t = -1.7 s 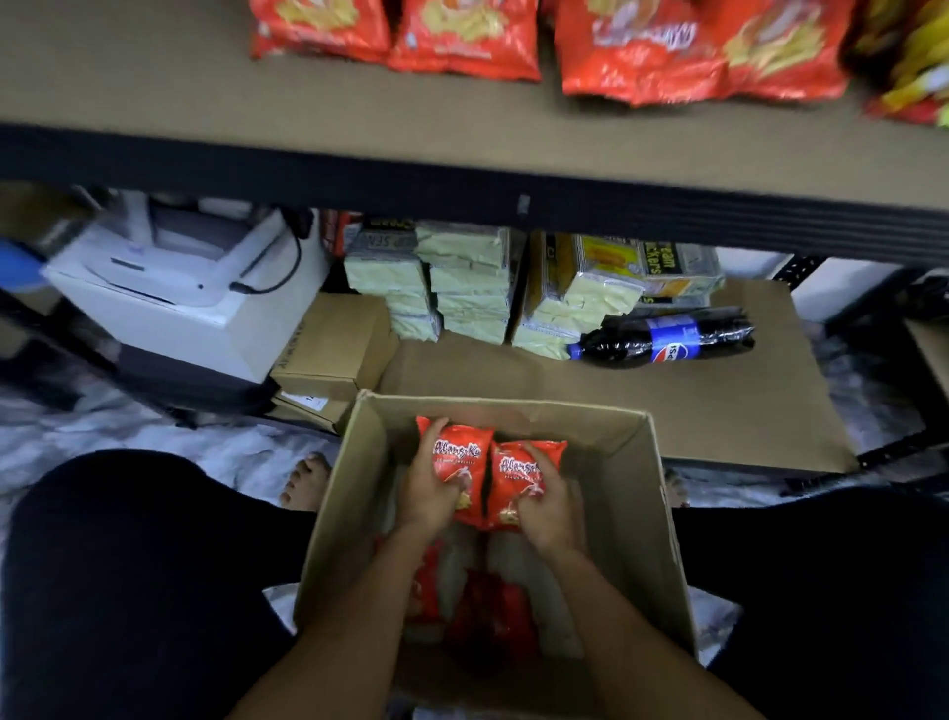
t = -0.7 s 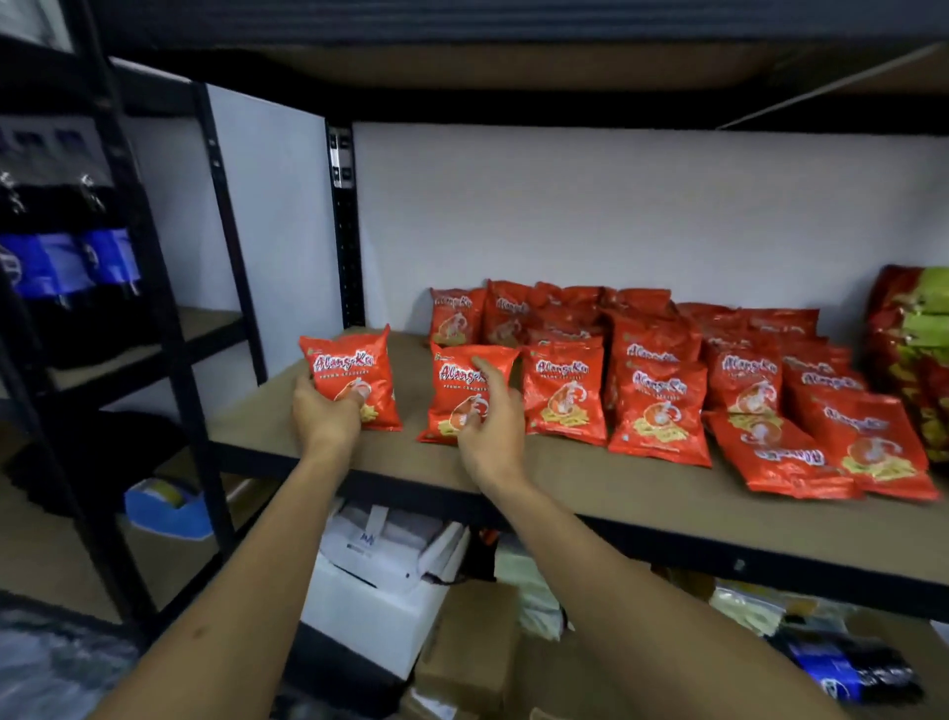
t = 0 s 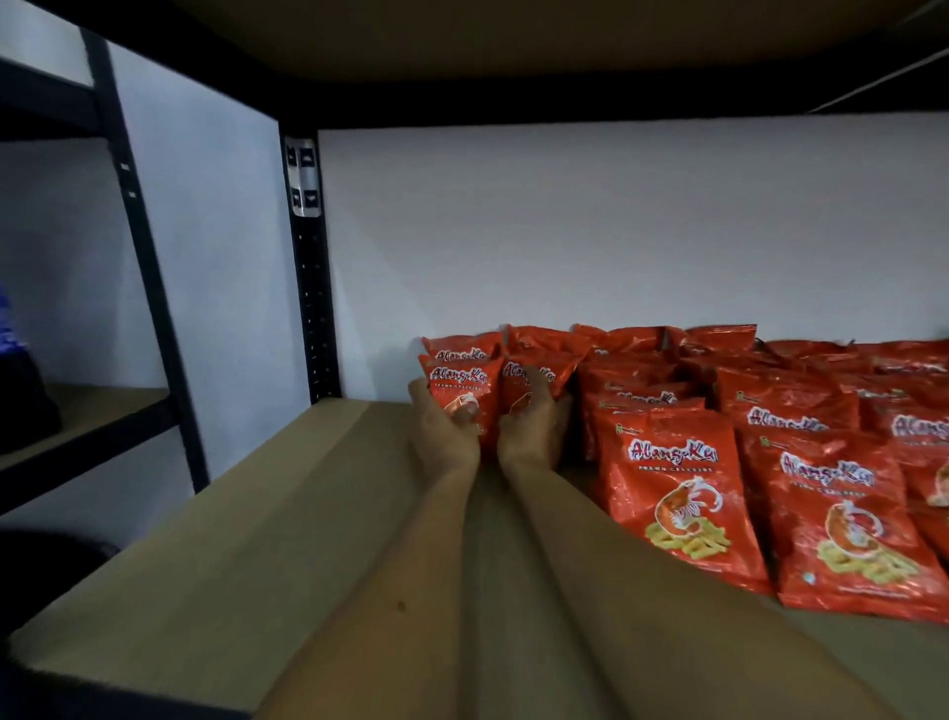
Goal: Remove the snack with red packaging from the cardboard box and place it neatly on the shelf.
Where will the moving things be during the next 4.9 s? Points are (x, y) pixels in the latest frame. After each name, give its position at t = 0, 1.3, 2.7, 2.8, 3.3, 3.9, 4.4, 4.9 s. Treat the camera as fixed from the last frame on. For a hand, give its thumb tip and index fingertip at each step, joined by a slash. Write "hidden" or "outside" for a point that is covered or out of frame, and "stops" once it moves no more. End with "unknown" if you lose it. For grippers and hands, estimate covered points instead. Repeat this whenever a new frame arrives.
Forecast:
red prawn cracker packet: (461, 398) (521, 469) stops
red prawn cracker packet: (534, 386) (594, 466) stops
left hand: (465, 406)/(432, 388) (503, 508)/(483, 488) outside outside outside outside outside outside
right hand: (517, 417)/(529, 362) (565, 525)/(524, 511) outside outside outside outside outside outside

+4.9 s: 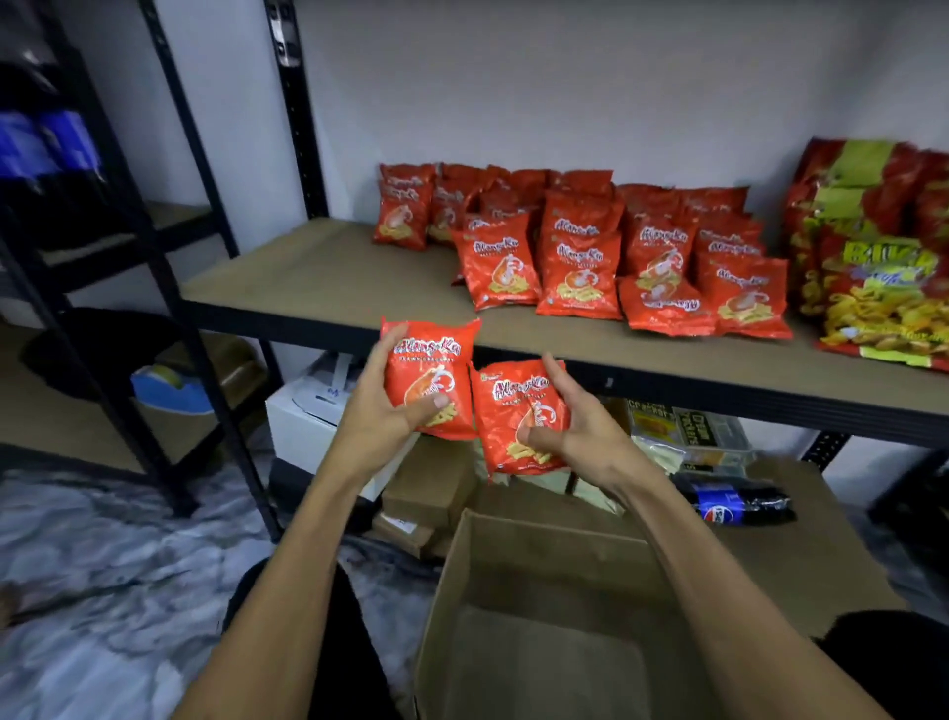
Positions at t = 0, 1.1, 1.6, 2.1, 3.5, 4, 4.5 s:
red prawn cracker packet: (430, 377) (339, 181) (353, 176) (354, 170) (331, 206) stops
red prawn cracker packet: (520, 414) (394, 177) (409, 173) (418, 168) (385, 210) stops
open cardboard box: (546, 631) hidden hidden hidden (543, 593) (575, 602) (614, 612)
left hand: (447, 397)/(410, 330) (341, 203)/(325, 159) (356, 195)/(339, 152) (342, 199)/(333, 170) (420, 506)/(407, 453) unknown
right hand: (519, 432)/(543, 354) (398, 193)/(400, 155) (410, 189)/(424, 153) (391, 192)/(389, 163) (640, 515)/(644, 456) unknown

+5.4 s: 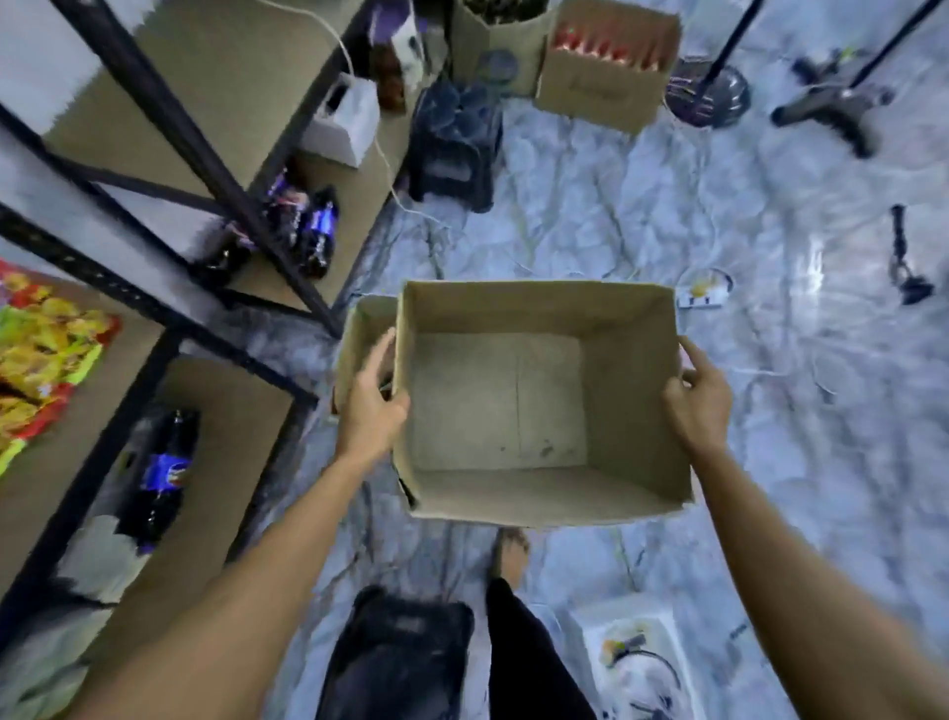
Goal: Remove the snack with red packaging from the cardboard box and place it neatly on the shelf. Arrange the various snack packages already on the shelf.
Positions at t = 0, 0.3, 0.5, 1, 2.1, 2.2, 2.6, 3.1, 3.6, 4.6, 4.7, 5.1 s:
open cardboard box: (540, 401) (745, 373) (734, 386) (670, 409) hidden hidden hidden hidden hidden hidden hidden hidden
yellow Crunchy snack packet: hidden hidden hidden hidden (185, 9) (185, 9) (7, 13) outside outside outside outside outside
yellow Crunchy snack packet: hidden hidden hidden hidden (74, 72) (74, 72) outside outside stops
left hand: (402, 393)/(396, 331) (627, 330)/(644, 278) (634, 347)/(647, 304) (606, 385)/(607, 353) (290, 168)/(288, 146) (149, 98)/(145, 74) outside outside outside outside outside outside
right hand: (677, 378)/(677, 338) (883, 404)/(892, 375) (857, 410)/(861, 389) (734, 435)/(741, 417) (366, 143)/(339, 117) (241, 69)/(201, 34) outside outside outside outside outside outside

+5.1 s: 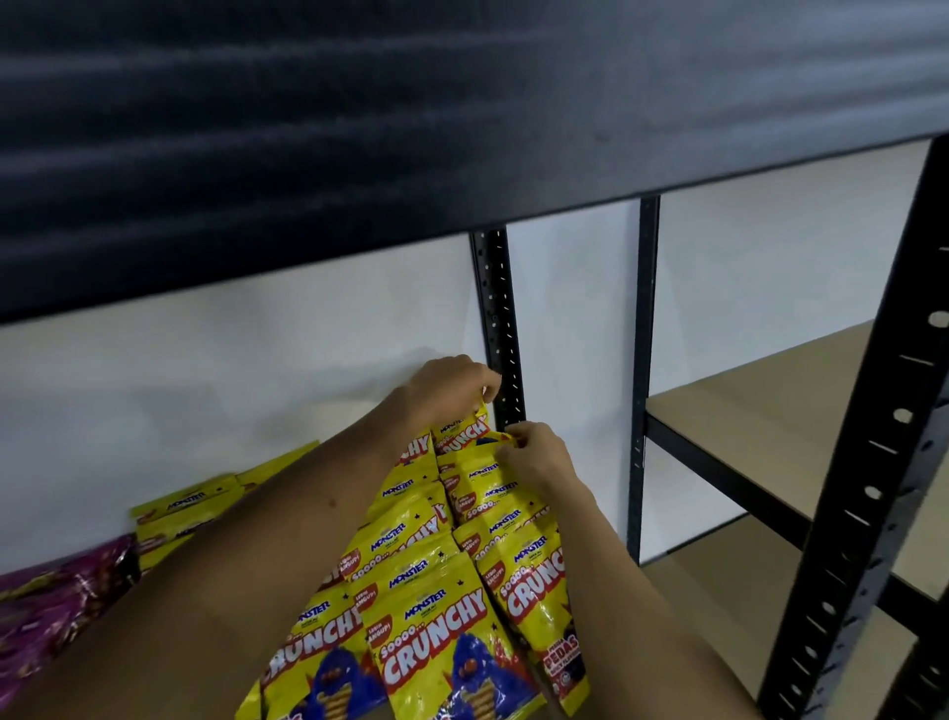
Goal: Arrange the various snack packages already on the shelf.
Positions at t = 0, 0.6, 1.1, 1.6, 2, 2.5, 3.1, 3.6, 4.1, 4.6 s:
yellow Crunchy snack packet: (466, 426) (467, 413) (461, 414) (457, 417) (447, 421) (470, 404) (465, 409) (462, 404) (455, 401) (465, 398)
yellow Crunchy snack packet: (540, 601) (540, 601) (550, 587) (555, 603) (543, 607) (561, 596) (546, 592) (532, 550) stops
left hand: (471, 396)/(484, 397) (457, 384)/(466, 368) (474, 364)/(479, 363) (463, 438)/(455, 444) (466, 456)/(463, 450) (478, 425)/(475, 425) (456, 421)/(464, 402) (432, 399)/(453, 376) (482, 436)/(462, 430) (465, 437)/(474, 417)
right hand: (499, 450)/(494, 437) (515, 430)/(512, 418) (475, 532)/(483, 499) (480, 553)/(490, 517) (468, 562)/(479, 522) (489, 549)/(499, 513) (476, 548)/(490, 515) (470, 513)/(483, 486) stops

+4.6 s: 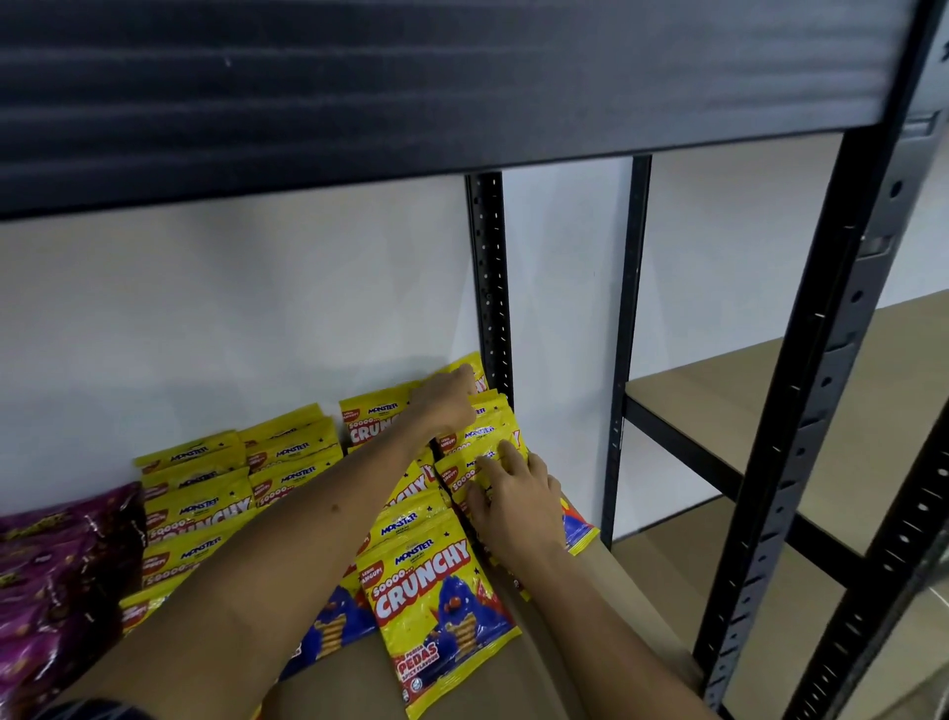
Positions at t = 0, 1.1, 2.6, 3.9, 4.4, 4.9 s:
yellow Crunchy snack packet: (437, 607) (437, 607) (423, 580) (419, 555) (422, 543) (451, 530)
yellow Crunchy snack packet: (329, 621) (329, 621) (329, 621) (329, 621) (329, 621) (314, 591)
left hand: (462, 412)/(470, 393) (481, 424)/(457, 434) (362, 470)/(369, 466) (380, 422)/(373, 416) (409, 446)/(398, 434) (318, 478)/(303, 477)
right hand: (468, 480)/(478, 457) (471, 499)/(479, 469) (361, 571)/(368, 523) (362, 547)/(370, 503) (369, 527)/(393, 523) (321, 597)/(320, 556)

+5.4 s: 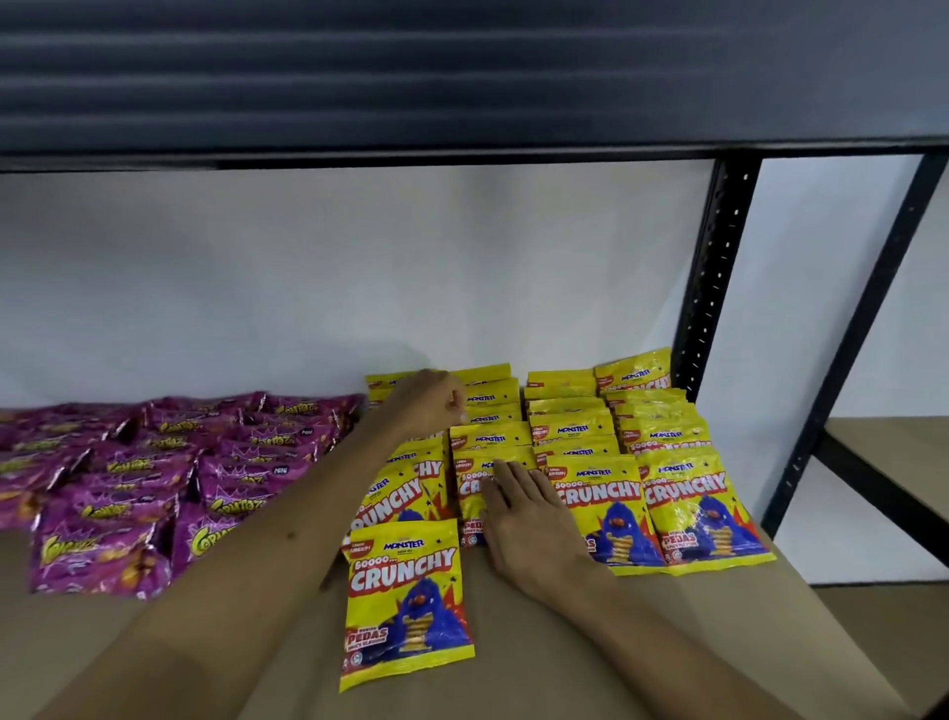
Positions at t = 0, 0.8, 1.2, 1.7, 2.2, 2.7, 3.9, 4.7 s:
yellow Crunchy snack packet: (403, 600) (400, 582) (390, 575) (400, 529) (382, 511) (428, 508) (384, 525) (384, 525)
purple snack packet: (215, 537) (215, 537) (215, 537) (215, 537) (215, 537) (215, 537) (139, 573) (163, 519)
purple snack packet: (101, 552) (101, 552) (101, 552) (101, 552) (101, 552) (101, 552) (64, 569) (120, 507)
left hand: (469, 417)/(460, 413) (401, 477)/(405, 447) (386, 418)/(390, 395) (414, 438)/(404, 436) (400, 439)/(396, 426) (270, 412)/(282, 408) (155, 522)/(154, 471) (179, 479)/(175, 434)
right hand: (490, 517)/(499, 493) (353, 574)/(375, 529) (351, 579)/(350, 517) (366, 549)/(378, 521) (379, 546)/(361, 510) (386, 533)/(387, 484) (176, 530)/(248, 482) (200, 491)/(244, 445)

